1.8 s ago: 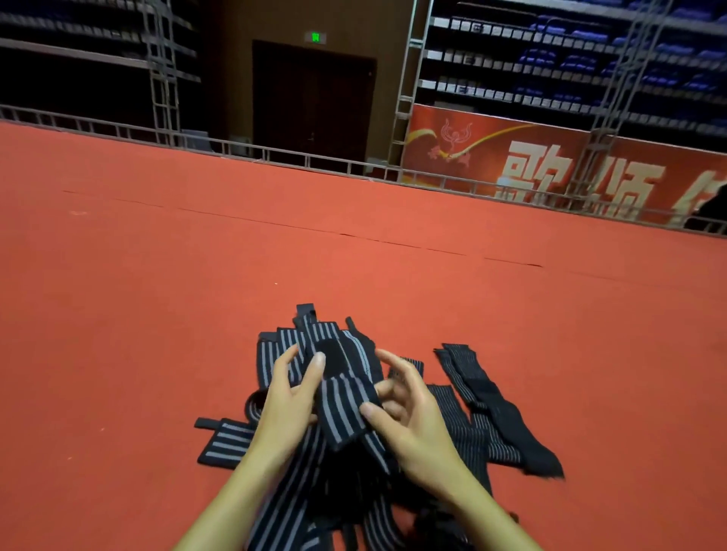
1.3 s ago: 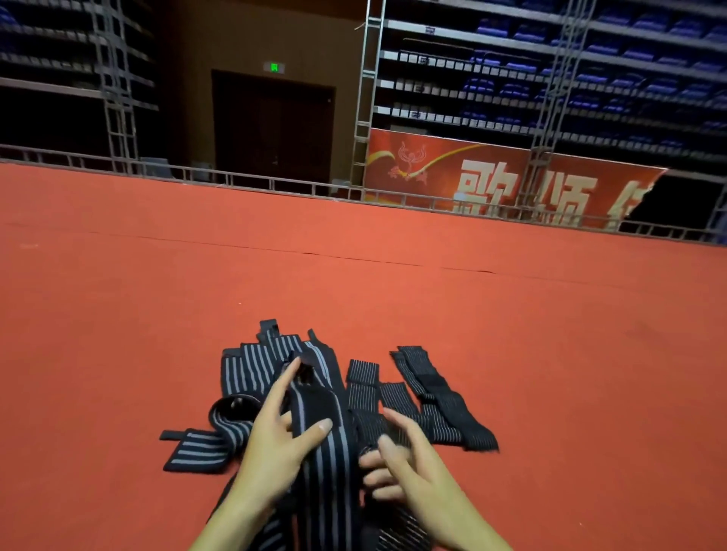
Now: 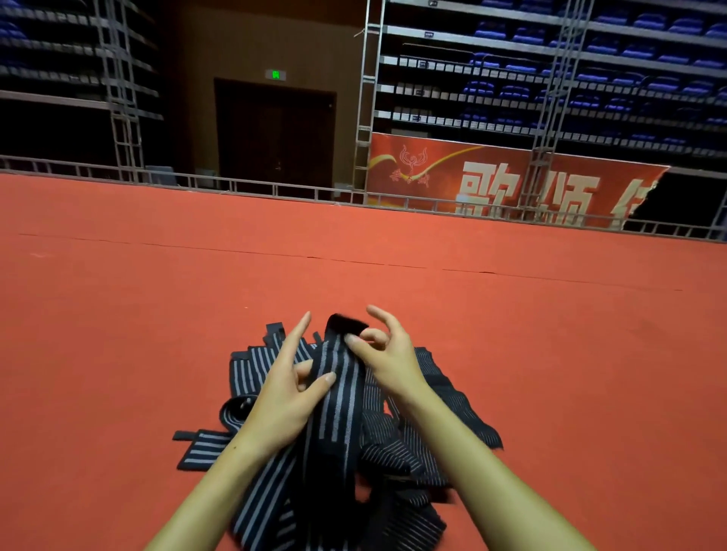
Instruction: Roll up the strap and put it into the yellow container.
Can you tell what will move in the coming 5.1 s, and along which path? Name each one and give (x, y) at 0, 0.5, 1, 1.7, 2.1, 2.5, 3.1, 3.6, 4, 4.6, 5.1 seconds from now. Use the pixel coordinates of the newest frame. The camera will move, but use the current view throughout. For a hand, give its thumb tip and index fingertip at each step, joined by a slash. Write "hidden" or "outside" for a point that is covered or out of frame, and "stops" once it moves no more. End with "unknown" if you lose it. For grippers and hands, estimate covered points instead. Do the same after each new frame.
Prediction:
black strap with wide grey stripes: (335, 415) (328, 372) (311, 416) (337, 373) (349, 370) (369, 349) (362, 345) (351, 352) (364, 364) (342, 384) (354, 391)
left hand: (333, 370)/(310, 309) (332, 383)/(306, 337) (322, 334)/(302, 299) (333, 367)/(310, 308) (336, 343)/(306, 308) (327, 352)/(313, 317) (353, 321)/(332, 289) (339, 286)/(325, 292) (369, 337)/(329, 252) (349, 314)/(294, 271) (369, 335)/(289, 271)
right hand: (347, 339)/(364, 309) (356, 270)/(371, 251) (338, 338)/(367, 334) (361, 334)/(400, 314) (361, 343)/(409, 299) (384, 310)/(429, 292) (376, 317)/(407, 290) (367, 346)/(398, 273) (383, 283)/(379, 309) (364, 382)/(393, 327) (363, 320)/(400, 279)

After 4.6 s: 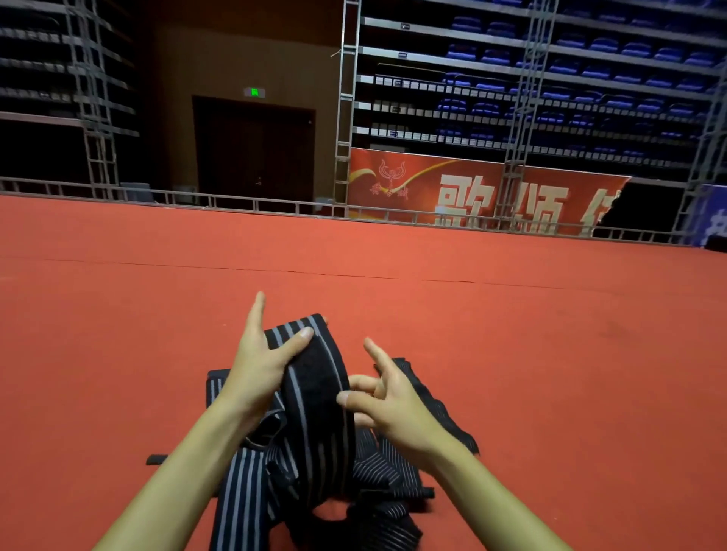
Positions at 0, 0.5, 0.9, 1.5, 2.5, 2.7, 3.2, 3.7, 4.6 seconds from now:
black strap with wide grey stripes: (315, 398) (325, 404) (322, 420) (327, 418) (327, 421) (329, 420) (325, 406) stops
left hand: (319, 329)/(266, 288) (336, 348)/(259, 289) (330, 341)/(283, 283) (321, 330)/(300, 294) (321, 322)/(318, 308) (327, 332)/(309, 296) (323, 350)/(305, 270) (318, 336)/(317, 300) (313, 370)/(294, 286)
right hand: (335, 394)/(364, 339) (333, 334)/(370, 293) (341, 336)/(368, 287) (351, 341)/(358, 282) (349, 347)/(365, 279) (352, 349)/(368, 281) (355, 339)/(369, 289) (355, 341)/(388, 264) (342, 363)/(365, 302)

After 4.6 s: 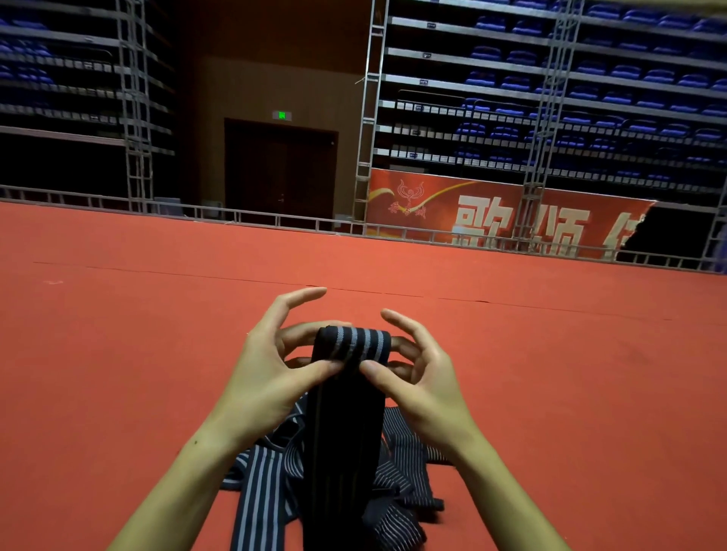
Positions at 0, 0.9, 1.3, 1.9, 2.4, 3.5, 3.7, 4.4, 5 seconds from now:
black strap with wide grey stripes: (346, 398) (353, 409) (355, 395) (351, 392) (346, 393) (349, 388) (351, 384) (356, 368) (356, 368)
left hand: (339, 367)/(325, 295) (351, 366)/(331, 300) (343, 374)/(336, 299) (335, 366)/(324, 295) (357, 334)/(340, 311) (347, 340)/(345, 331) (354, 355)/(335, 316) (345, 377)/(339, 326) (331, 325)/(344, 335)
right hand: (364, 362)/(384, 311) (375, 372)/(395, 317) (368, 359)/(390, 313) (365, 360)/(397, 304) (362, 375)/(397, 303) (370, 374)/(400, 307) (370, 374)/(396, 309) (369, 371)/(392, 315) (370, 370)/(386, 324)

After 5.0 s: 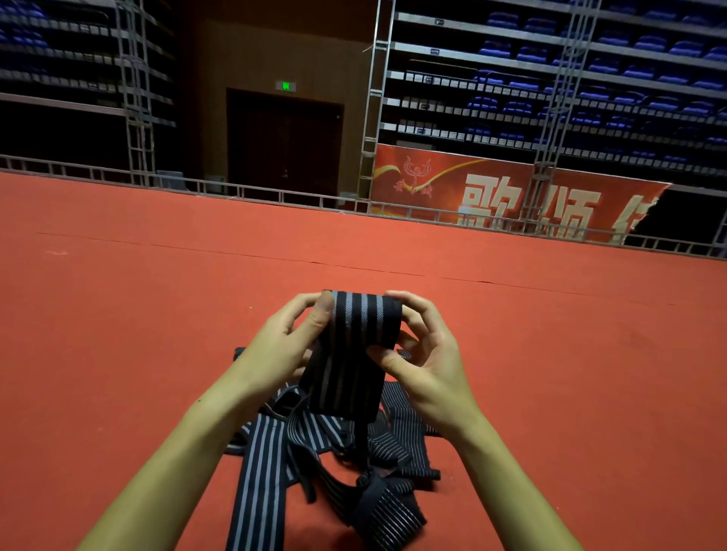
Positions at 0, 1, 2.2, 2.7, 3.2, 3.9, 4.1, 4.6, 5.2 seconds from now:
black strap with wide grey stripes: (358, 339) (357, 342) (537, 416) outside outside outside outside outside outside
left hand: (333, 294)/(346, 306) (339, 371)/(337, 321) (509, 379)/(507, 385) outside outside outside outside outside (718, 535)/(706, 508)
right hand: (372, 341)/(389, 296) (368, 365)/(388, 304) (530, 451)/(542, 375) outside outside outside outside outside outside

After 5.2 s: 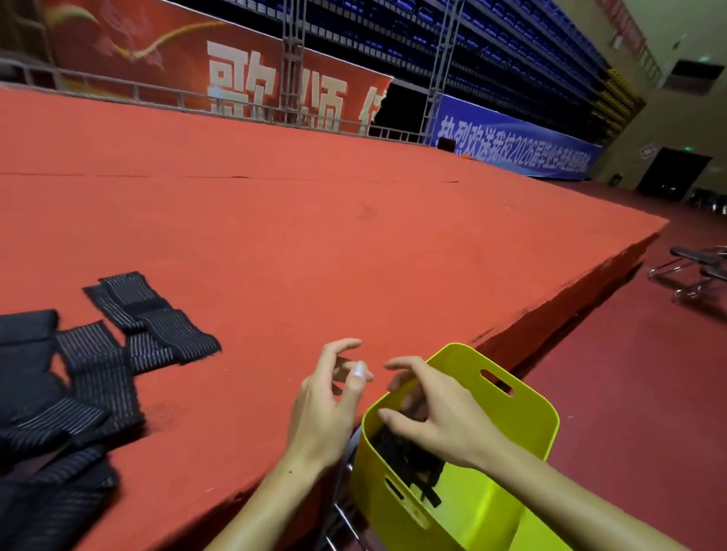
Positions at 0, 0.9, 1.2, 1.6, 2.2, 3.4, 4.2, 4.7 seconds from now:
black pinstriped strap: (34, 381) (34, 381) (34, 381) (30, 379) (32, 383) outside outside outside
black pinstriped strap: (102, 381) (102, 381) (102, 381) (93, 369) (75, 364) outside outside outside
left hand: (361, 363)/(360, 342) outside outside outside (10, 317)/(35, 314) outside outside outside
right hand: (380, 415)/(384, 367) (44, 341)/(69, 311) (75, 341)/(88, 302) (74, 325)/(76, 291) (81, 319)/(83, 277) outside outside outside

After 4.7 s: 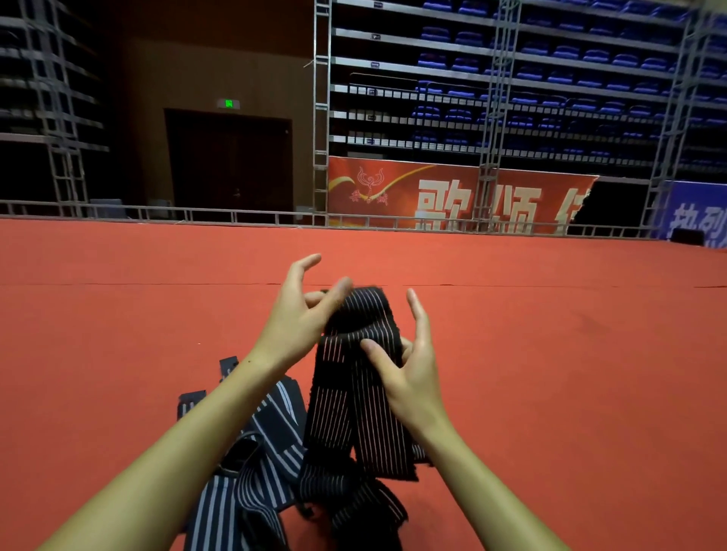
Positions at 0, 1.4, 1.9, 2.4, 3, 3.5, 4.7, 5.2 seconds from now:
black pinstriped strap: (334, 381) (335, 373) (312, 358) (308, 368) (302, 349) (297, 363) (321, 394) (318, 397)
black pinstriped strap: (378, 403) (346, 471) (368, 489) (363, 510) stops
left hand: (349, 282)/(324, 253) (336, 331)/(302, 290) (308, 309)/(279, 274) (314, 310)/(292, 266) (284, 292)/(253, 253) (297, 313)/(288, 273) (322, 349)/(312, 298) (314, 352)/(312, 319)
right hand: (367, 341)/(409, 290) (335, 410)/(392, 341) (343, 422)/(382, 355) (319, 397)/(366, 336) (346, 421)/(372, 342) (363, 353)/(380, 316) (341, 376)/(355, 329) (342, 397)/(333, 330)

